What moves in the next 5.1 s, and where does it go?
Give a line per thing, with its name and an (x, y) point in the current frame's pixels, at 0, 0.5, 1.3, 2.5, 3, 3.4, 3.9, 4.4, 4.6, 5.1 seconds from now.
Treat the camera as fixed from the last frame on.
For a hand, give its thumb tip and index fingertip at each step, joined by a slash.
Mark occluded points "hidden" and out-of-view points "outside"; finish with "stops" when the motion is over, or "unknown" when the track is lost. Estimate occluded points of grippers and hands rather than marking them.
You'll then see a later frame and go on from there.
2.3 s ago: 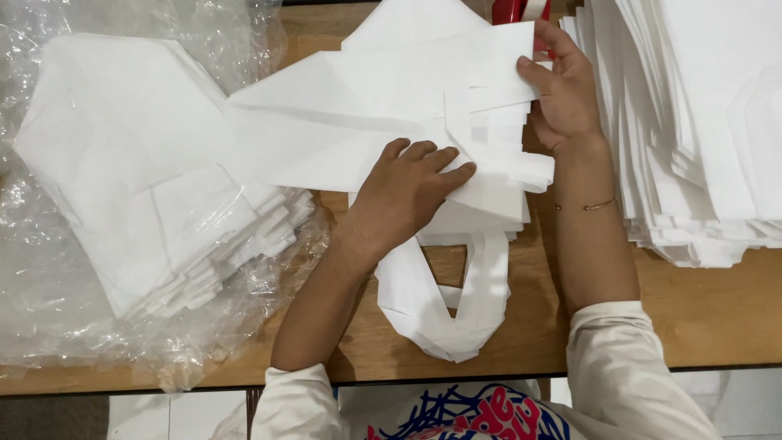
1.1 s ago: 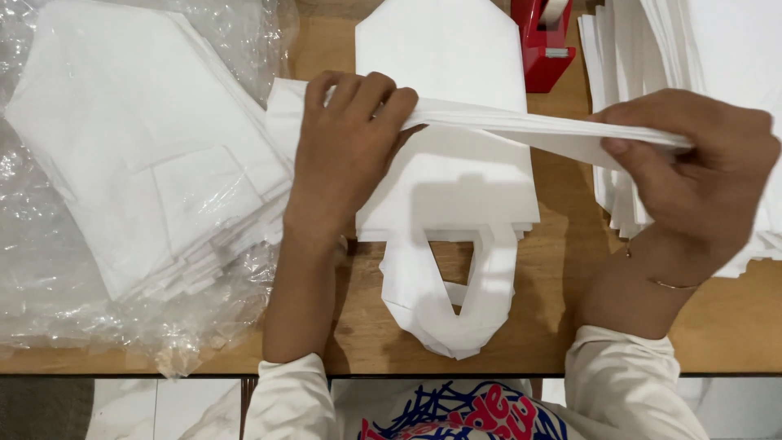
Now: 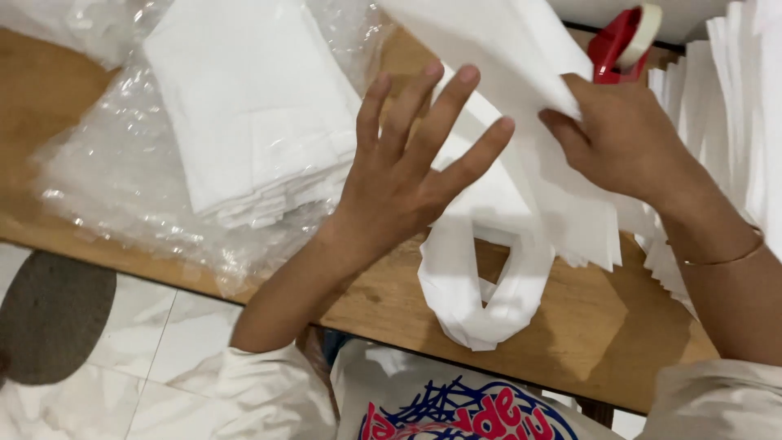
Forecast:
white fabric tote bag: (525, 92) (465, 239) (328, 154) (312, 210) (288, 192) (294, 175) (269, 141) (262, 107) (260, 100) (258, 96)
left hand: (455, 140)/(502, 123) (222, 183)/(264, 141) (275, 139)/(268, 110) (255, 269)/(252, 246) (292, 268)/(276, 235) (343, 312)/(354, 284) (329, 268)/(325, 242) (306, 227)/(301, 188) (307, 219)/(299, 179) (305, 209)/(287, 158)
right hand: (554, 122)/(557, 109) (464, 224)/(447, 134) (289, 152)/(277, 140) (273, 219)/(248, 171) (321, 280)/(285, 241) (375, 297)/(336, 265) (345, 239)/(327, 219) (348, 216)/(322, 189) (342, 189)/(315, 165) (350, 197)/(303, 156)

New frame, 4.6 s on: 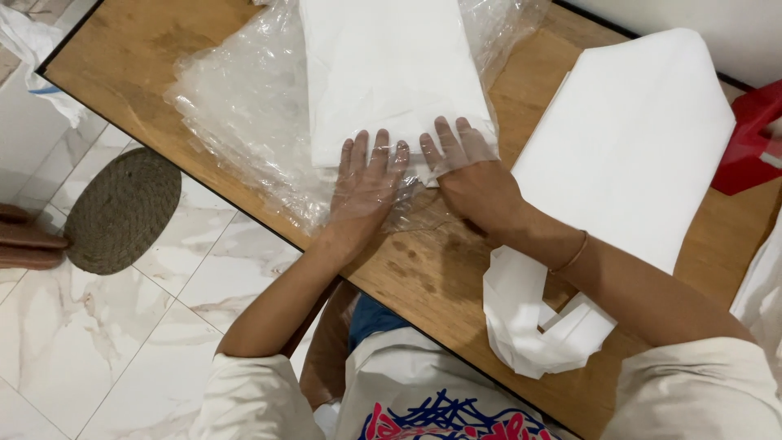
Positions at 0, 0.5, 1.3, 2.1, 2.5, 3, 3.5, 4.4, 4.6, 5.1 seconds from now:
white fabric tote bag: (626, 159) (626, 159) (626, 159) (644, 165) (639, 168) (660, 159) (724, 138) (766, 132) (769, 126) (658, 128)
left hand: (397, 190)/(404, 149) (398, 179)/(401, 125) (397, 209)/(389, 193) (591, 191)/(598, 154) (570, 178)/(559, 146) (567, 170)/(569, 143) (628, 190)/(619, 78) (652, 157)/(646, 71) (658, 173)/(666, 74) (620, 181)/(656, 180)
right hand: (441, 170)/(425, 140) (444, 181)/(414, 128) (430, 205)/(449, 215) (678, 254)/(684, 238) (675, 263)/(697, 249) (701, 283)/(721, 266) outside outside outside (755, 190)/(753, 185)

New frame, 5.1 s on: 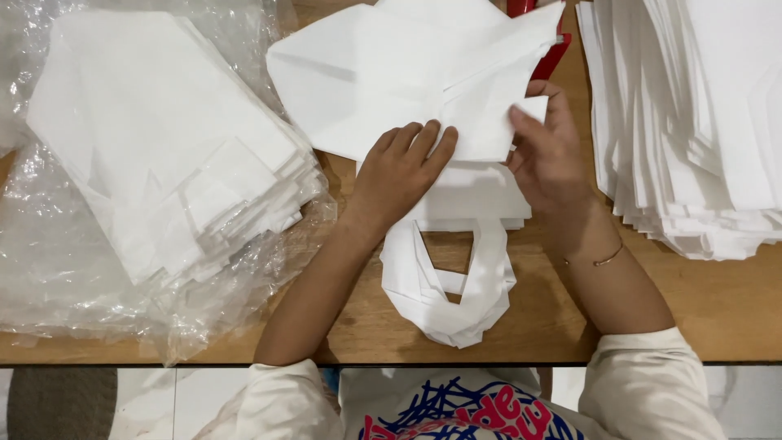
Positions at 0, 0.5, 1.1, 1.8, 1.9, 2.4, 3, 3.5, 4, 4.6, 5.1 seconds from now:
white fabric tote bag: (422, 86) (441, 103) (413, 124) (453, 144) (475, 139) (461, 131) (363, 152) (380, 258) (297, 217) (231, 223) (242, 232)
clear plastic packaging bag: (174, 165) (174, 165) (174, 165) (174, 165) (174, 165) (174, 165) (174, 165) (185, 196) (192, 194) (182, 182) (182, 182)
left hand: (428, 145)/(451, 132) (429, 166)/(459, 165) (457, 158)/(453, 111) (417, 131)/(425, 136) (396, 121)/(403, 130) (367, 132)/(396, 140) (276, 203)/(263, 180) (128, 190)/(124, 194) (117, 200)/(121, 216) (297, 337)/(264, 301) (301, 314)/(262, 257)
right hand: (520, 105)/(526, 94) (539, 88)/(563, 44) (513, 171)/(486, 143) (547, 167)/(550, 147) (602, 153)/(603, 138) (574, 133)/(614, 87) (352, 158)/(343, 121) (394, 269)/(362, 176) (288, 241)/(201, 190) (215, 236)/(187, 163) (273, 222)/(260, 167)

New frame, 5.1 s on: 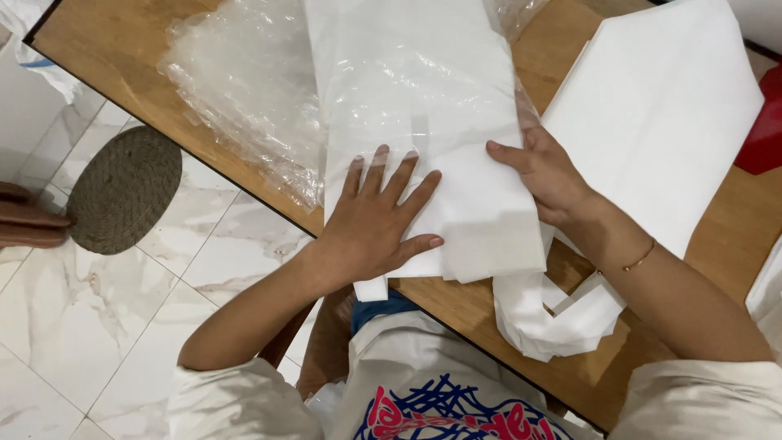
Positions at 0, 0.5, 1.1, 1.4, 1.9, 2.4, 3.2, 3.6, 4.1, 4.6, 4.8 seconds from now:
white fabric tote bag: (428, 141) (430, 121) (414, 69) (403, 52) (397, 36) (406, 25) stops
white fabric tote bag: (654, 134) (654, 134) (654, 134) (654, 134) (654, 134) (654, 134) (654, 134) (660, 139) (655, 146) (678, 142) (677, 143)
left hand: (440, 238)/(435, 171) (443, 273)/(470, 222) (438, 158)/(440, 109) (422, 155)/(425, 117) (425, 187)/(402, 131) (412, 192)/(394, 157) (541, 267)/(556, 227) (595, 193)/(596, 146) (594, 181)/(583, 148) (597, 179)/(592, 150) (596, 176)/(589, 151)
right hand: (483, 145)/(488, 94) (492, 129)/(493, 80) (455, 196)/(442, 170) (438, 154)/(427, 132) (443, 163)/(420, 126) (438, 168)/(454, 166) (564, 214)/(566, 181) (675, 235)/(693, 221) (683, 238)/(698, 227) (713, 241)/(730, 222) (709, 244)/(742, 223)

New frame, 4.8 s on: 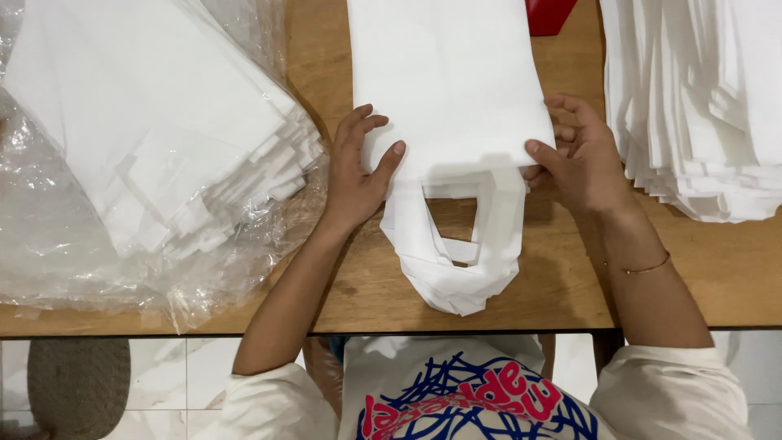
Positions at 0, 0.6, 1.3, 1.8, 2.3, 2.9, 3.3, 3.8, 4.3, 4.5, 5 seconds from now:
white fabric tote bag: (448, 73) (453, 86) (463, 20) (443, 23) (430, 32) (383, 29) (379, 69) (375, 60) (362, 75) (364, 69) (433, 81)
left hand: (401, 144)/(387, 122) (383, 138)/(385, 127) (415, 113)/(384, 50) (353, 50)/(382, 60) (413, 63)/(397, 54) (468, 77)/(500, 52) (418, 123)/(473, 99) (474, 132)/(459, 65) (463, 97)/(426, 79) (460, 91)/(431, 88) (401, 61)/(404, 69)
right hand: (530, 142)/(547, 105) (544, 145)/(556, 127) (603, 3)/outside (541, 109)/(586, 1) (528, 83)/(524, 58) (502, 34)/(509, 17) outside (523, 49)/outside (511, 117)/(481, 85) (511, 133)/(482, 74) (546, 95)/(548, 81)

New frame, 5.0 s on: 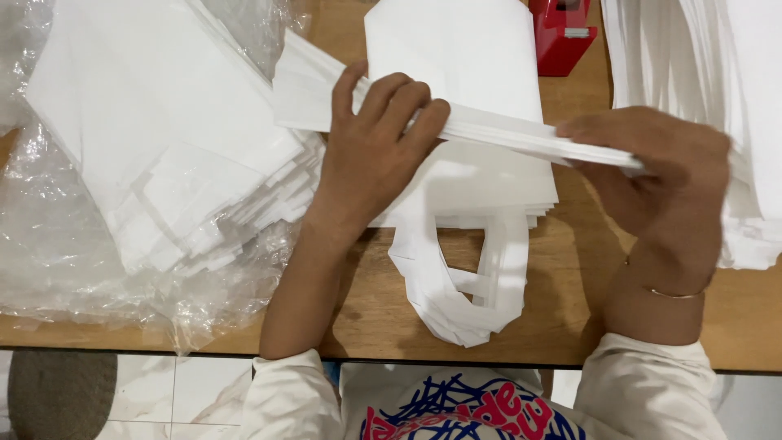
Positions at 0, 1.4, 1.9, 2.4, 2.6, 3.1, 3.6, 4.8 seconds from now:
white fabric tote bag: (458, 122) (338, 143) (397, 272) (285, 218) (271, 211) (259, 242) (262, 232) (216, 190)
clear plastic packaging bag: (171, 153) (171, 153) (184, 163) (202, 177) (182, 178) (172, 193) stops
left hand: (429, 102)/(433, 111) (287, 204)/(264, 177) unknown
right hand: (570, 145)/(572, 132) (357, 153)/(340, 117) (444, 285)/(425, 225) (264, 208)/(235, 195) (211, 211)/(166, 167) (281, 194)/(267, 140) (346, 198)/(327, 174) (319, 201)/(309, 172)

